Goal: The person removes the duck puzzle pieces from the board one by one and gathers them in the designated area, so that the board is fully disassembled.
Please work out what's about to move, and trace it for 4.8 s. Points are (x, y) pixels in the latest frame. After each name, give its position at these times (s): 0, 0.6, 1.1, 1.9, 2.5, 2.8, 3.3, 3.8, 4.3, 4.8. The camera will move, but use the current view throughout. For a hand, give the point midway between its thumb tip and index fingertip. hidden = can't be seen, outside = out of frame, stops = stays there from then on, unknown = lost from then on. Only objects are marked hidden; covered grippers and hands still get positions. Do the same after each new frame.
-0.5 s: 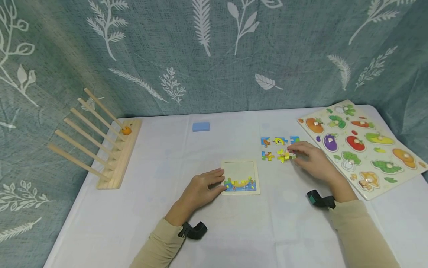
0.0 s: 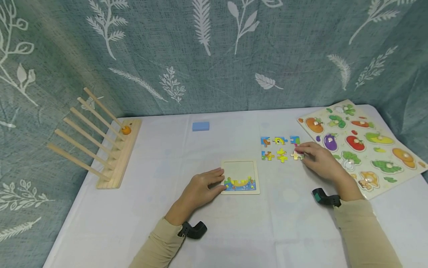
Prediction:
green and blue jigsaw corner piece: (229, 185) (229, 185) (229, 185) (228, 185) (228, 185) (228, 184) (227, 183) (238, 174) (266, 170) (266, 170)
right hand: (288, 153) (271, 155) (228, 177) (219, 183) (221, 182) (220, 181) (220, 180) (231, 170) (259, 168) (258, 169)

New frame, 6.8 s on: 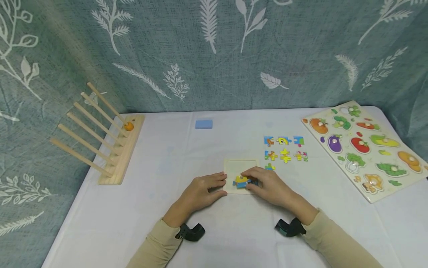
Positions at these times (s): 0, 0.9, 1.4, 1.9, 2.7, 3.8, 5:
yellow and blue jigsaw edge piece: (241, 182) (288, 169) stops
blue jigsaw corner piece with yellow patch: (253, 184) (253, 184) (253, 184) (253, 184) (253, 184) (252, 183) (303, 169)
right hand: (234, 179) (279, 167) (279, 169) (276, 169) (243, 180) (242, 180) (292, 167)

